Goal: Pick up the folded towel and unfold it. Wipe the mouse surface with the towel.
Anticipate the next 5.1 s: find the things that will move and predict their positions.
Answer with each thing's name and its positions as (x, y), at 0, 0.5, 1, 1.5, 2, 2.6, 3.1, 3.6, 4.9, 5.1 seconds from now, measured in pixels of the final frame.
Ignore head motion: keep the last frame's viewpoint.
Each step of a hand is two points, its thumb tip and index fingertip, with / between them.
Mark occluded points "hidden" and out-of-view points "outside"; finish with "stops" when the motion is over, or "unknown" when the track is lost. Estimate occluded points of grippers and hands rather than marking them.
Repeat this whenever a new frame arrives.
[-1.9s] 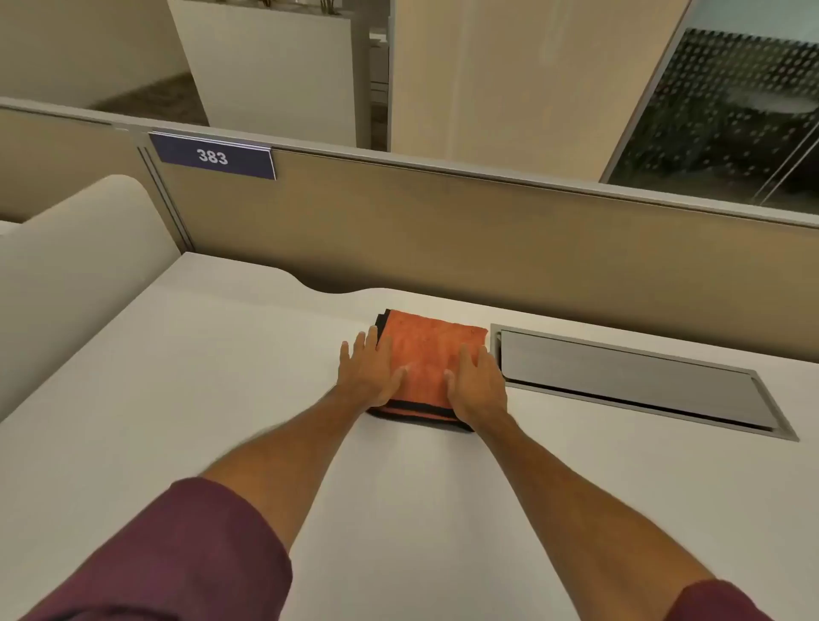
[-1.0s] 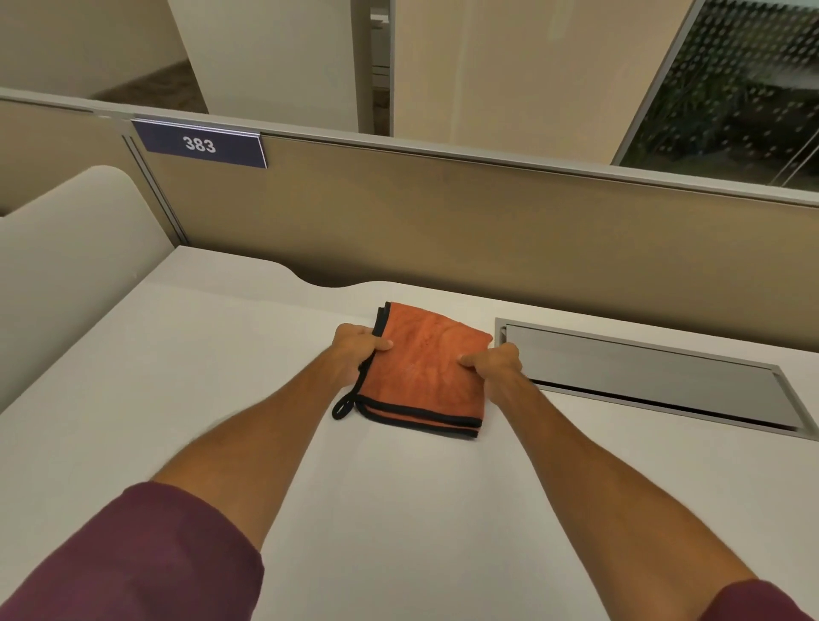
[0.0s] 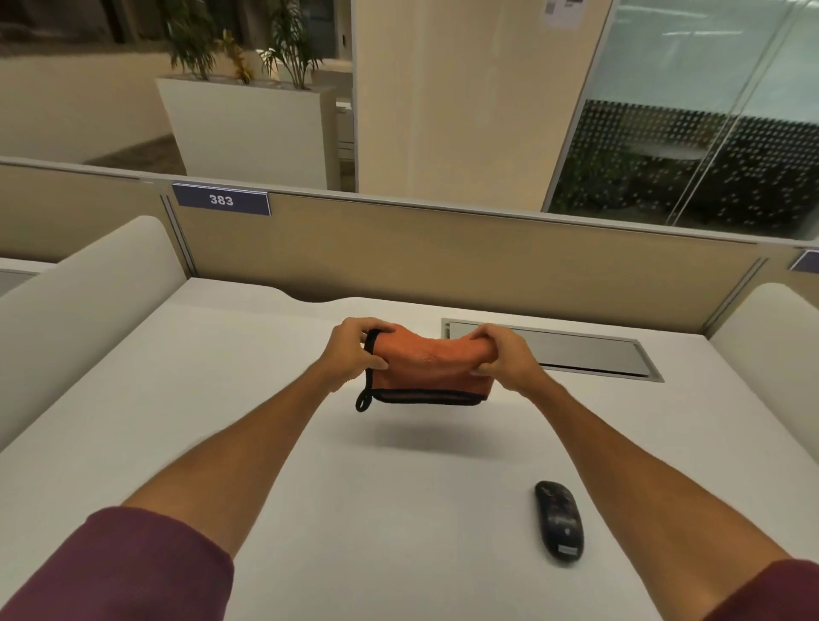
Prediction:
orange towel with black trim: (430, 366) (512, 367) (644, 369) (650, 431) (651, 521) (637, 541) (643, 550) (631, 544) stops
left hand: (384, 370)/(394, 333) (473, 377)/(454, 365) (656, 393)/(640, 368) (669, 493)/(632, 437) (602, 563)/(554, 465) (607, 562)/(565, 483) (600, 564)/(553, 475) (595, 563)/(550, 475) (595, 562)/(558, 476) (595, 563)/(551, 474)
right hand: (472, 376)/(472, 347) (546, 348)/(556, 331) (655, 346)/(589, 362) (659, 397)/(625, 398) (611, 496)/(607, 449) (583, 499)/(575, 471) (600, 502)/(593, 478) (596, 488)/(590, 473) (582, 497)/(571, 473) (580, 483)/(568, 474)

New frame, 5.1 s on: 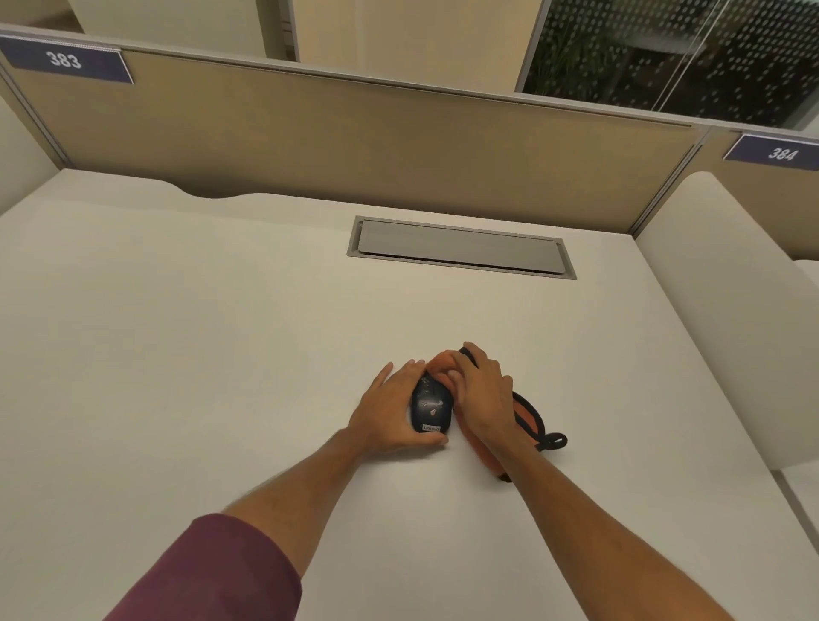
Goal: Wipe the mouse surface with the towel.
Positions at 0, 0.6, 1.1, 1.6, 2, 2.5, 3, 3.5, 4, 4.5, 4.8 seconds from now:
orange towel with black trim: (490, 415) (494, 422) (504, 428) (505, 430) (505, 433) (501, 433) (507, 434) (504, 418) (497, 404) (495, 384) (494, 385)
right hand: (451, 367)/(445, 361) (461, 379)/(452, 361) (468, 420)/(459, 390) (472, 448)/(448, 412) (478, 454)/(445, 416) (474, 451)/(442, 417) (477, 452)/(449, 419) (463, 406)/(454, 380) (449, 376)/(448, 381) (452, 366)/(442, 348) (444, 374)/(439, 351)

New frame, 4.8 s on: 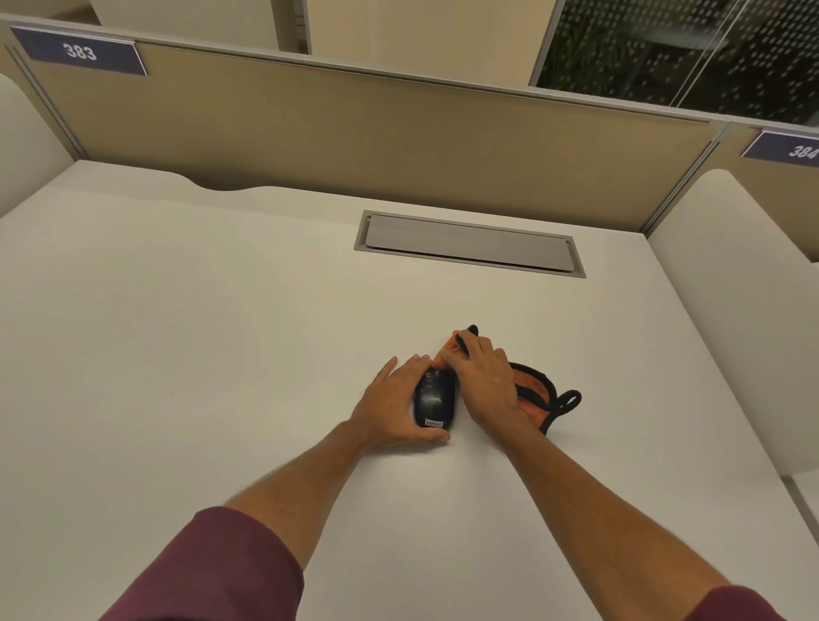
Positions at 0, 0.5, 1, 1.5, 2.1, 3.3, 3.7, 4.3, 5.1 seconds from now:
orange towel with black trim: (498, 382) (501, 389) (507, 407) (504, 421) (505, 437) (511, 425) (505, 412) (493, 384) (495, 393)
right hand: (448, 369)/(444, 346) (459, 371)/(451, 352) (472, 392)/(456, 366) (467, 434)/(451, 396) (461, 442)/(451, 409) (470, 424)/(459, 398) (449, 391)/(451, 367) (443, 380)/(438, 360) (447, 390)/(440, 367)

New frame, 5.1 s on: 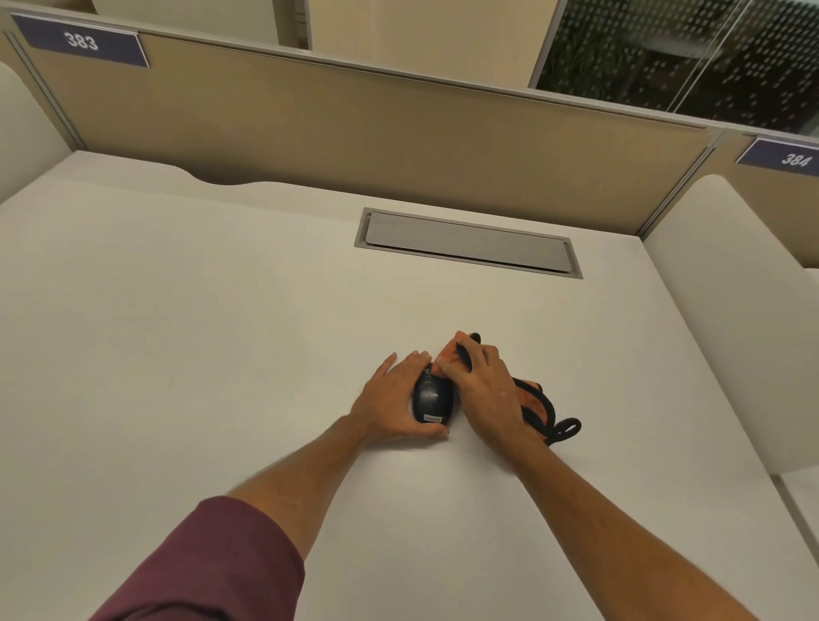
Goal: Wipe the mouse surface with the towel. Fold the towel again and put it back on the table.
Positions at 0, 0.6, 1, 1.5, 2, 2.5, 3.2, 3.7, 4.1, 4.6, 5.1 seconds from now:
orange towel with black trim: (494, 389) (495, 406) (499, 424) (492, 421) (492, 416) (478, 379) (432, 313) (356, 348) (355, 349) (350, 342) (357, 403)
left hand: (451, 427)/(434, 357) (450, 426)/(434, 358) (450, 423)/(432, 357) (452, 427)/(433, 356) (452, 429)/(431, 352) (474, 331)/(460, 321) (403, 245)/(416, 245) (341, 276)/(379, 294) (353, 284)/(363, 282) (360, 308)/(320, 248) (383, 348)/(384, 315)
right hand: (446, 386)/(439, 364) (452, 412)/(443, 380) (461, 439)/(444, 410) (456, 386)/(440, 370) (475, 363)/(477, 341) (466, 329)/(469, 305) (442, 260)/(453, 241) (377, 267)/(355, 280) (365, 281)/(369, 286) (357, 316)/(372, 300) (407, 354)/(418, 333)

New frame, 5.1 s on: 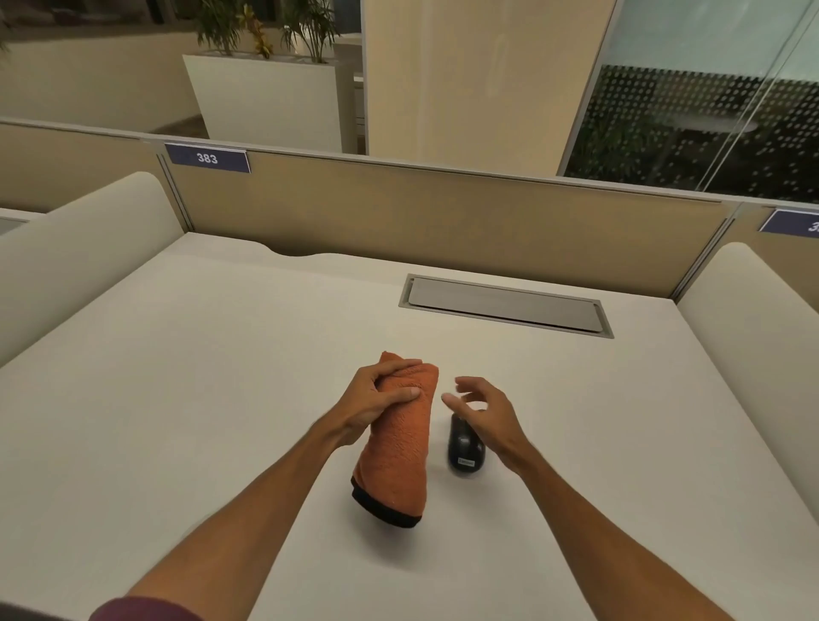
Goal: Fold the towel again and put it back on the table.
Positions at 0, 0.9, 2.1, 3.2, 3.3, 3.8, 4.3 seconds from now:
orange towel with black trim: (397, 438) (422, 457) (431, 453) (435, 461) (435, 455) (430, 477) (422, 510)
left hand: (421, 390)/(422, 362) (448, 411)/(446, 389) (459, 420)/(459, 397) (466, 416)/(468, 402) (467, 411)/(468, 400) (458, 430)/(457, 402) (451, 460)/(452, 427)
right hand: (442, 396)/(452, 380) (460, 473)/(477, 409) stops

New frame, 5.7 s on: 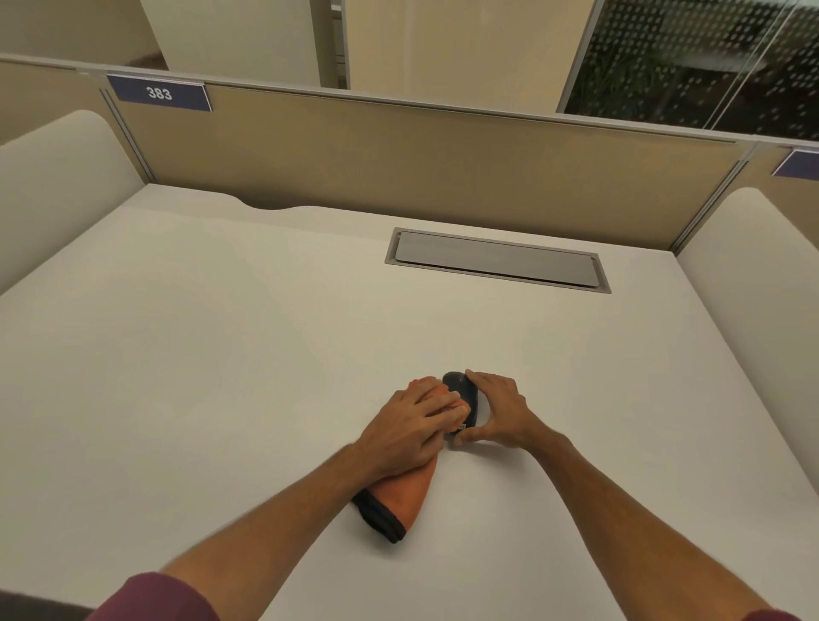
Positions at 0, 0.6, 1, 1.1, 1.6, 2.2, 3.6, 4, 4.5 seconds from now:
orange towel with black trim: (408, 460) (417, 415) (416, 417) (418, 414) (416, 428) (417, 417) (416, 425) stops
left hand: (444, 425)/(461, 406) (445, 373)/(454, 370) (449, 377)/(462, 368) (451, 372)/(459, 366) (452, 379)/(460, 366) (454, 365)/(460, 362) (441, 372)/(448, 363) (439, 376)/(444, 365) (437, 371)/(439, 367)

